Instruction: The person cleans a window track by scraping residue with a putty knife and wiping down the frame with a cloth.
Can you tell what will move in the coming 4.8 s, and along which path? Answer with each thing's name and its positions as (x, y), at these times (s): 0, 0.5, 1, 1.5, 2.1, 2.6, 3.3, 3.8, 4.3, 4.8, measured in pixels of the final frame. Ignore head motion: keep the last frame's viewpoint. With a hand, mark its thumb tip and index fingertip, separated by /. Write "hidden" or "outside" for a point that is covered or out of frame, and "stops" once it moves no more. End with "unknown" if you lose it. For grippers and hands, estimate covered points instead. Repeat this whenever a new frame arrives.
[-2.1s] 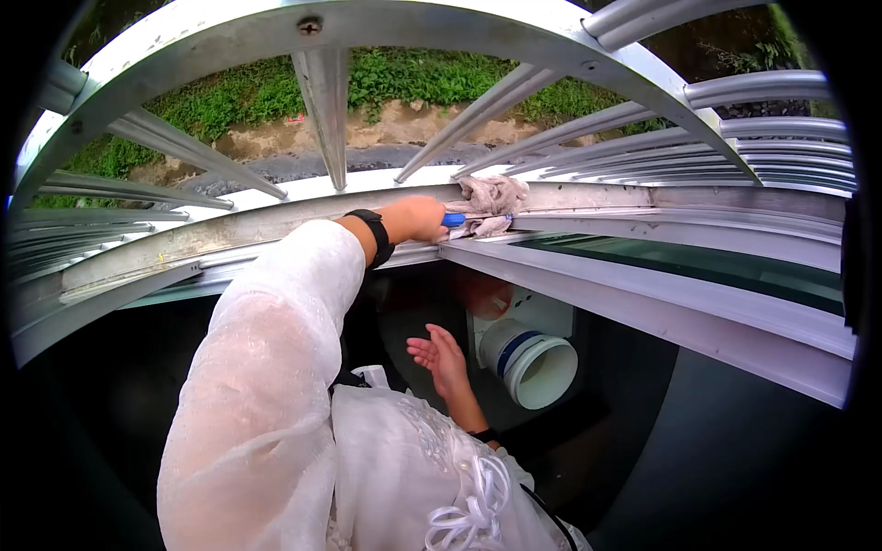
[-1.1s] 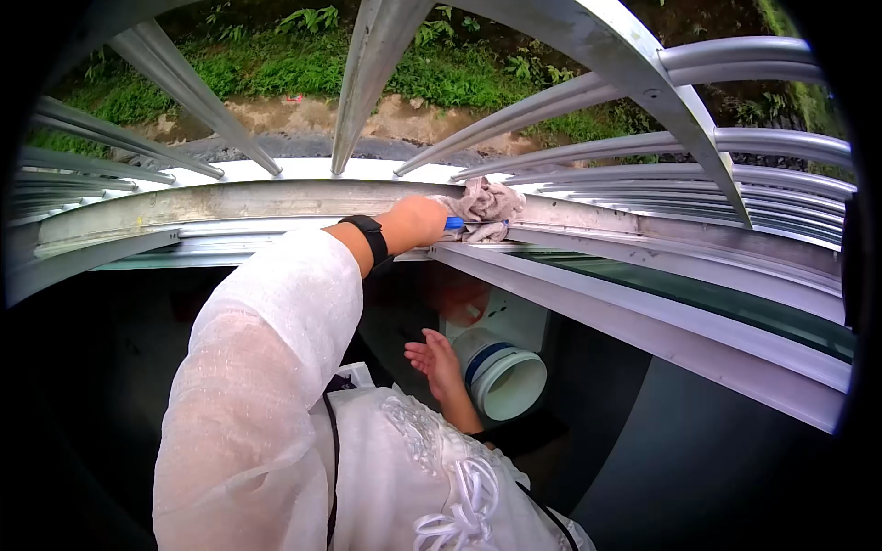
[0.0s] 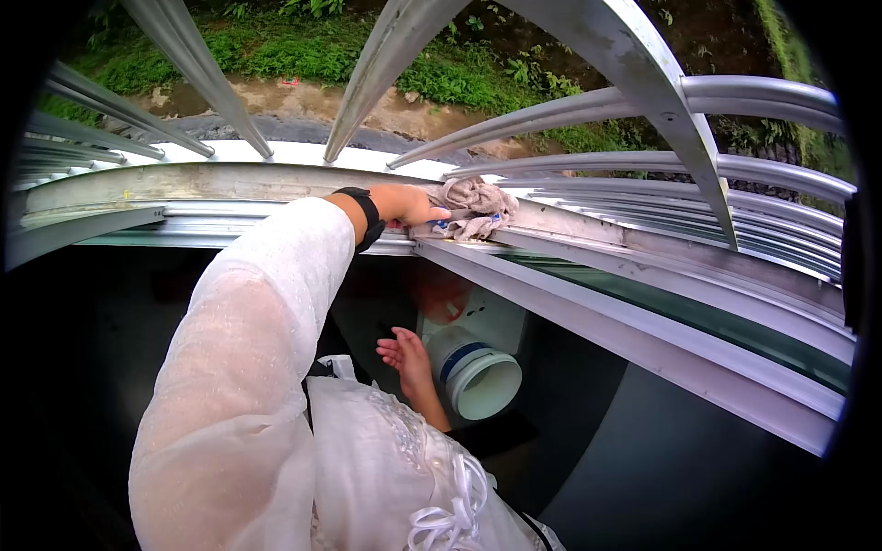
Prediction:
blue-handled putty knife: (441, 222) (283, 243) (360, 235) (367, 226) (269, 237) (428, 221) (235, 236) (292, 215) (234, 226) (177, 232)
beige cloth with blue pattern: (473, 208) (402, 211) (416, 208) (442, 209) (384, 206) (464, 209) (404, 213) (406, 211) (382, 209) (353, 207)
left hand: (453, 215)/(404, 226) (278, 259)/(255, 248) (350, 249)/(330, 236) (358, 239)/(336, 223) (257, 254)/(237, 243) (423, 233)/(402, 219) (230, 238)/(205, 257) (284, 231)/(270, 214) (226, 239)/(211, 222) (174, 248)/(158, 234)

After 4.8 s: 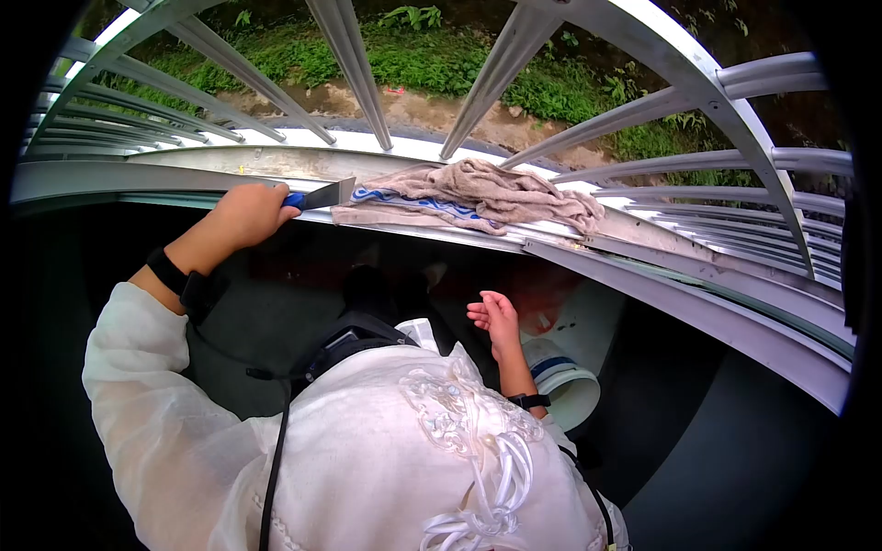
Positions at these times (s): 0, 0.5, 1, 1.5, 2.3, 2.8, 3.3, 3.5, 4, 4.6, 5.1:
blue-handled putty knife: (300, 200) (464, 264) (503, 284) (402, 218) (320, 142) (329, 151) (453, 169) (388, 157) (375, 149) (443, 188) (293, 250)
beige cloth with blue pattern: (466, 197) (463, 198) (463, 200) (435, 192) (398, 183) (422, 188) (493, 192) (461, 188) (471, 188) (490, 193) (393, 190)
left hand: (296, 212)/(280, 199) (442, 289)/(436, 264) (354, 208)/(359, 201) (338, 224)/(341, 206) (308, 244)/(304, 218) (335, 230)/(335, 210) (436, 236)/(433, 226) (368, 220)/(370, 213) (375, 223)/(376, 214) (439, 251)/(436, 224) (301, 238)/(295, 207)
right hand: (486, 296)/(480, 293) (454, 252)/(449, 250) (493, 301)/(498, 273) (419, 236)/(431, 215) (290, 142)/(308, 145) (305, 153)/(317, 157) (423, 161)/(436, 169) (362, 151)/(374, 159) (352, 154)/(364, 159) (412, 187)/(426, 190) (278, 260)/(287, 252)

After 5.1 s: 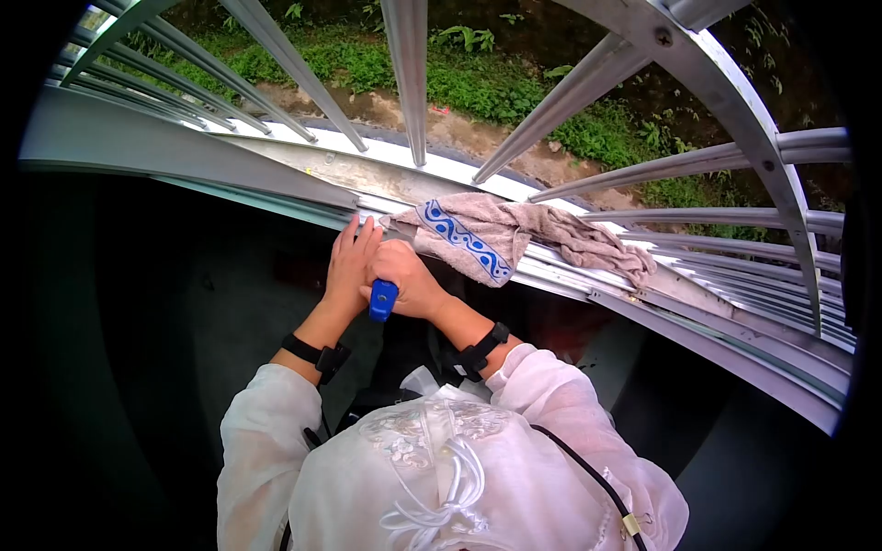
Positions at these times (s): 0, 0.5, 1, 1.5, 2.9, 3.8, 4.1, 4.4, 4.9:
blue-handled putty knife: (387, 280) (424, 287) (541, 318) (584, 312) (614, 388) (616, 400) (605, 389) stops
beige cloth with blue pattern: (507, 234) (529, 239) (576, 247) (591, 250) (590, 252) (632, 267) (591, 261) (552, 246) (550, 241)
left hand: (382, 263)/(380, 228) (407, 255)/(415, 231) (502, 284)/(521, 262) (549, 295)/(561, 278) (562, 290)/(572, 284) (603, 224)/(613, 228) (486, 212)/(497, 210) (418, 257)/(426, 239) (465, 264)/(465, 255)
right hand: (367, 288)/(379, 281) (405, 301)/(414, 296) (517, 325)/(531, 323) (557, 310)/(569, 313) (599, 375)/(605, 382) (601, 385)/(606, 393) (587, 377)/(594, 384) stops

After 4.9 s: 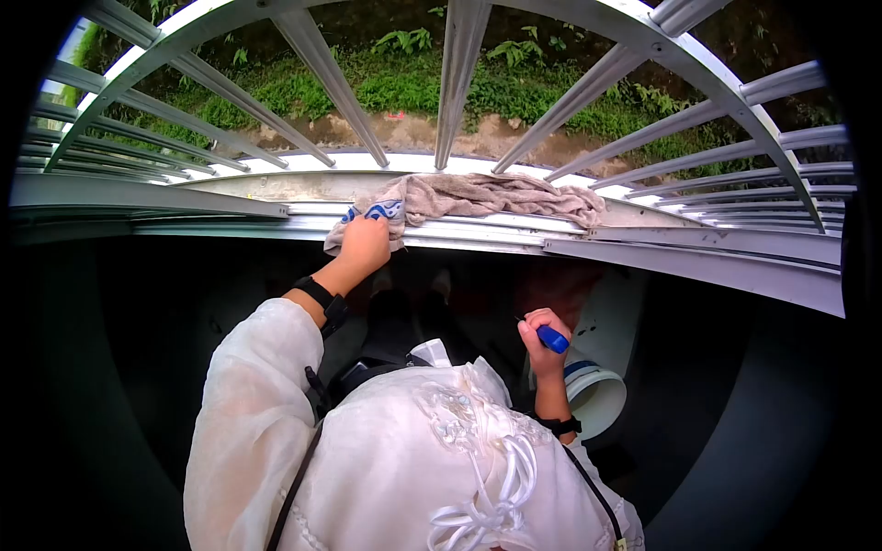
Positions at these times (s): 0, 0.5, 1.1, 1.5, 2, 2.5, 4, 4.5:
blue-handled putty knife: (544, 333) (570, 370) (547, 344) (561, 354) (557, 345) (560, 353) (551, 364) (535, 355)
beige cloth with blue pattern: (466, 201) (530, 206) (481, 200) (483, 198) (533, 199) (550, 193) (558, 202) (519, 202)
left hand: (384, 242)/(384, 234) (524, 248)/(539, 235) (367, 223)/(376, 205) (402, 226)/(404, 220) (488, 239)/(494, 227) (551, 221)/(566, 211) (543, 228)/(542, 223) (436, 232)/(443, 213)
right hand: (520, 323)/(530, 330) (553, 357)/(560, 364) (522, 332)/(532, 339) (539, 340)/(547, 347) (535, 335)/(541, 340) (537, 339)/(544, 346) (533, 350)/(538, 358) (514, 341)/(522, 349)

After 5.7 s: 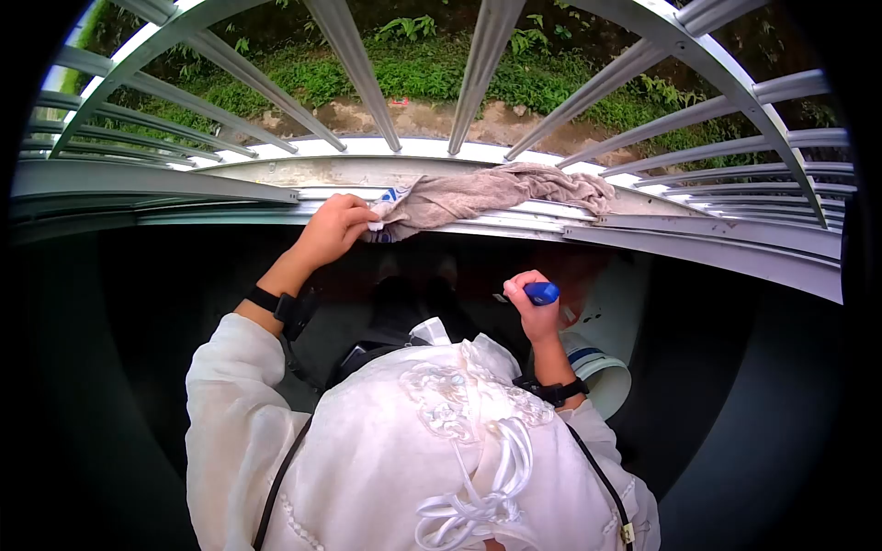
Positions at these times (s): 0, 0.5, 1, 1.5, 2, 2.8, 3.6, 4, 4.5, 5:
blue-handled putty knife: (532, 293) (356, 194) (360, 172) (461, 169) (463, 195) (440, 270) (344, 260) (344, 246) (550, 258) (364, 222)
beige cloth with blue pattern: (480, 194) (440, 201) (466, 196) (522, 192) (521, 189) (492, 189) (443, 190) (457, 187) (533, 190) (482, 186)
left hand: (363, 228)/(375, 217) (337, 256)/(329, 232) (369, 213)/(362, 205) (458, 217)/(452, 213) (457, 227)/(459, 224) (432, 247)/(435, 236) (350, 239)/(348, 233) (356, 238)/(359, 230) (527, 248)/(526, 245) (376, 231)/(375, 224)
right hand: (506, 284)/(514, 292) (325, 199)/(342, 197) (332, 168)/(344, 172) (434, 163)/(446, 166) (433, 195)/(447, 197) (415, 278)/(428, 276) (317, 275)/(334, 263) (321, 255)/(339, 247) (519, 261)/(536, 264) (337, 232)/(357, 226)

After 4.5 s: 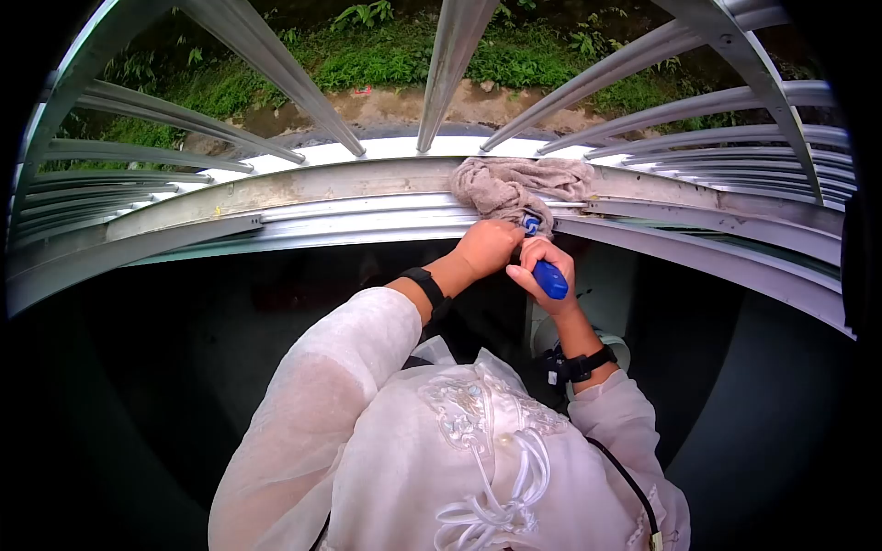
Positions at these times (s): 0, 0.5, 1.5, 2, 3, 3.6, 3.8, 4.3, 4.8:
blue-handled putty knife: (543, 264) (331, 251) (476, 281) (536, 262) (406, 203) (311, 257) (368, 267) (525, 238) (577, 279)
beige cloth with blue pattern: (517, 186) (460, 189) (508, 190) (521, 186) (383, 214) (408, 195) (430, 192) (509, 188) (431, 196)
left hand: (515, 248)/(514, 244) (348, 250)/(346, 242) (455, 255)/(455, 249) (502, 248)/(501, 242) (352, 244)/(348, 229) (308, 239)/(305, 222) (345, 236)/(343, 222) (483, 221)/(483, 210) (339, 248)/(342, 228)
right hand: (509, 270)/(529, 273) (303, 268)/(325, 257) (453, 291)/(471, 287) (499, 273)/(518, 272) (369, 209)/(389, 205) (292, 266)/(303, 257) (349, 276)/(360, 267) (501, 238)/(519, 239) (545, 275)/(564, 279)

